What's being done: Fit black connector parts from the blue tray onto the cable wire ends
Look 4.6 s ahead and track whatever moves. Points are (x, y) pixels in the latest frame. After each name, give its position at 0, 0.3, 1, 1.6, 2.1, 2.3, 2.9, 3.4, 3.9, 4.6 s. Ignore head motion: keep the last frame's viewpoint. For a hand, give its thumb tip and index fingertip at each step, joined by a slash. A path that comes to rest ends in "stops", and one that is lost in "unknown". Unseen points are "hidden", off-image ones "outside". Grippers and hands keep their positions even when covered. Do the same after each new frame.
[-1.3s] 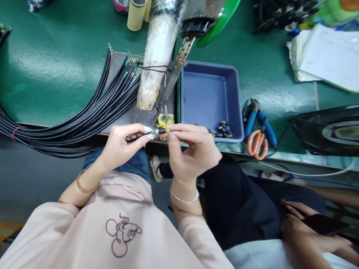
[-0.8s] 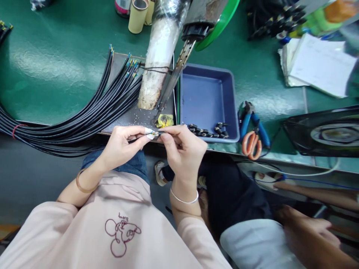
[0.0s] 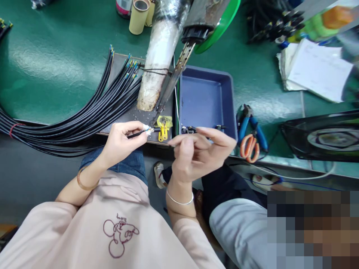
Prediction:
small black connector: (156, 130) (158, 125) (159, 122) (157, 124) (162, 137) (160, 138) (158, 144) (156, 136) (157, 132) (157, 123)
left hand: (149, 134)/(151, 136) (148, 130)/(151, 132) (148, 128)/(152, 129) (148, 129)/(149, 133) (148, 139)/(154, 142) (147, 142)/(153, 140) (148, 145)/(149, 152) (148, 141)/(147, 143) (150, 135)/(148, 139) (150, 126)/(149, 132)
right hand: (182, 138)/(188, 127) (159, 133)/(160, 135) (159, 128)/(158, 133) (157, 133)/(158, 141) (171, 134)/(168, 137) (161, 133)/(161, 143) (156, 145)/(155, 142) (153, 145)/(148, 140) (164, 137)/(166, 138) (156, 128)/(156, 133)

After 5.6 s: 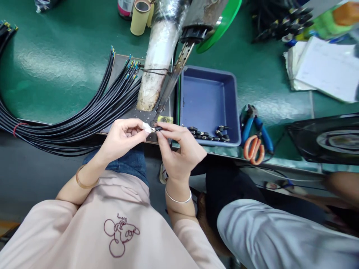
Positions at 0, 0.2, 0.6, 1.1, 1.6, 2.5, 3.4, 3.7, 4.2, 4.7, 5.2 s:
small black connector: hidden hidden hidden hidden hidden hidden hidden (164, 135) (156, 134) (186, 132) (158, 132)
thin silver solder wire: hidden (181, 105) (175, 106) (178, 112) (181, 117) (207, 110) (187, 97) (159, 125) (164, 130) (170, 136) hidden
left hand: (155, 134)/(149, 138) (152, 132)/(149, 136) (150, 131)/(149, 133) (148, 126)/(149, 130) (148, 134)/(148, 139) (124, 114)/(127, 113) (148, 147)/(144, 145) (149, 142)/(143, 137) (149, 139)/(149, 141) (164, 182)/(157, 188) (153, 141)/(149, 141)
right hand: (159, 132)/(158, 136) (188, 136)/(190, 134) (160, 134)/(160, 137) (157, 131)/(156, 136) (172, 142)/(174, 146) (217, 163)/(223, 159) (195, 119)/(198, 125) (166, 138)/(170, 143) (156, 136)/(155, 138) (188, 137)/(189, 140) (157, 137)/(154, 137)

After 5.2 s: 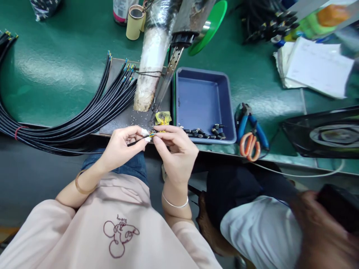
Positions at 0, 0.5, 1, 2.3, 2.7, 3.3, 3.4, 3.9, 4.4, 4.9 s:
small black connector: (155, 132) (159, 133) (160, 132) (156, 134) (167, 132) (153, 131) (153, 129) (153, 125) stops
left hand: (150, 141)/(147, 141) (149, 140)/(151, 145) (146, 141)/(143, 150) (149, 141)/(144, 145) (150, 141)/(146, 141) (149, 135)/(146, 135) (149, 135)/(147, 135) (151, 130)/(148, 130) stops
right hand: (154, 136)/(151, 137) (156, 138)/(156, 141) (159, 138)/(156, 136) (156, 140)/(151, 136) (169, 140)/(165, 137) (154, 137)/(155, 142) (154, 137)/(155, 143) (153, 133)/(154, 138) stops

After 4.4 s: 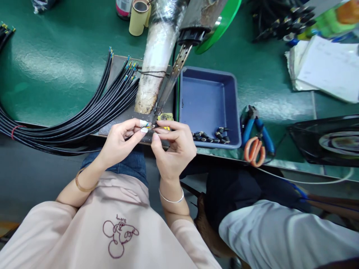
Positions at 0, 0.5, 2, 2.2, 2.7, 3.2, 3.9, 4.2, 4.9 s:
small black connector: (155, 126) (155, 126) (156, 143) (157, 146) (153, 144) (159, 145) (155, 137) (155, 136) (155, 127)
left hand: (152, 132)/(148, 133) (151, 134)/(149, 131) (153, 145)/(146, 149) (151, 149)/(148, 152) (151, 150)/(146, 152) (150, 146)/(143, 148) (149, 142)/(145, 148) (147, 141)/(145, 145) (147, 132)/(143, 137)
right hand: (154, 134)/(154, 140) (154, 135)/(155, 141) (160, 148)/(157, 139) (158, 145)/(151, 140) (151, 148)/(148, 148) (175, 145)/(180, 143) (155, 141)/(154, 145) (154, 141)/(153, 144) (154, 134)/(154, 140)

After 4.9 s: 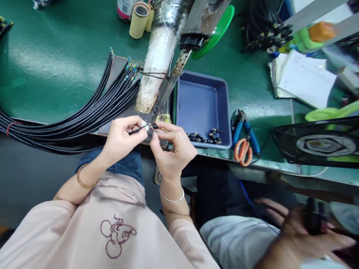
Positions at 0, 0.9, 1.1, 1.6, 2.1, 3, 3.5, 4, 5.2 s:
small black connector: (154, 126) (155, 130) (158, 132) (155, 137) (155, 139) (155, 125) (155, 125) (153, 130) (157, 139)
left hand: (146, 131)/(142, 136) (148, 133)/(143, 137) (148, 137)/(145, 141) (147, 138)/(144, 141) (146, 143)/(143, 145) (146, 129)/(143, 133) (145, 129)/(145, 133) (145, 132)/(143, 136) (148, 144)/(143, 153)
right hand: (153, 133)/(153, 139) (153, 135)/(153, 140) (158, 135)/(159, 139) (156, 139)/(160, 146) (154, 141)/(157, 147) (153, 129)/(152, 135) (153, 132)/(153, 136) (150, 136)/(150, 141) (152, 137)/(150, 136)

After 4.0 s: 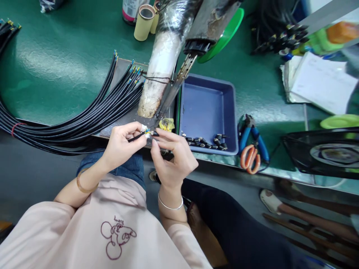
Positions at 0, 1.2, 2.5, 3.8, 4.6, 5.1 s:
small black connector: (155, 134) (159, 143) (155, 143) (157, 128) (160, 141) (156, 145)
thin silver solder wire: hidden hidden hidden hidden (181, 114) (172, 119)
left hand: (147, 136)/(145, 140) (149, 148)/(144, 157) (147, 143)/(145, 145) (150, 132)/(155, 132) (146, 143)/(154, 145) (146, 148)/(141, 155)
right hand: (152, 140)/(152, 145) (154, 142)/(152, 140) (158, 150)/(152, 143) (157, 134)/(156, 139) (167, 138)/(164, 140) (156, 146)/(154, 140)

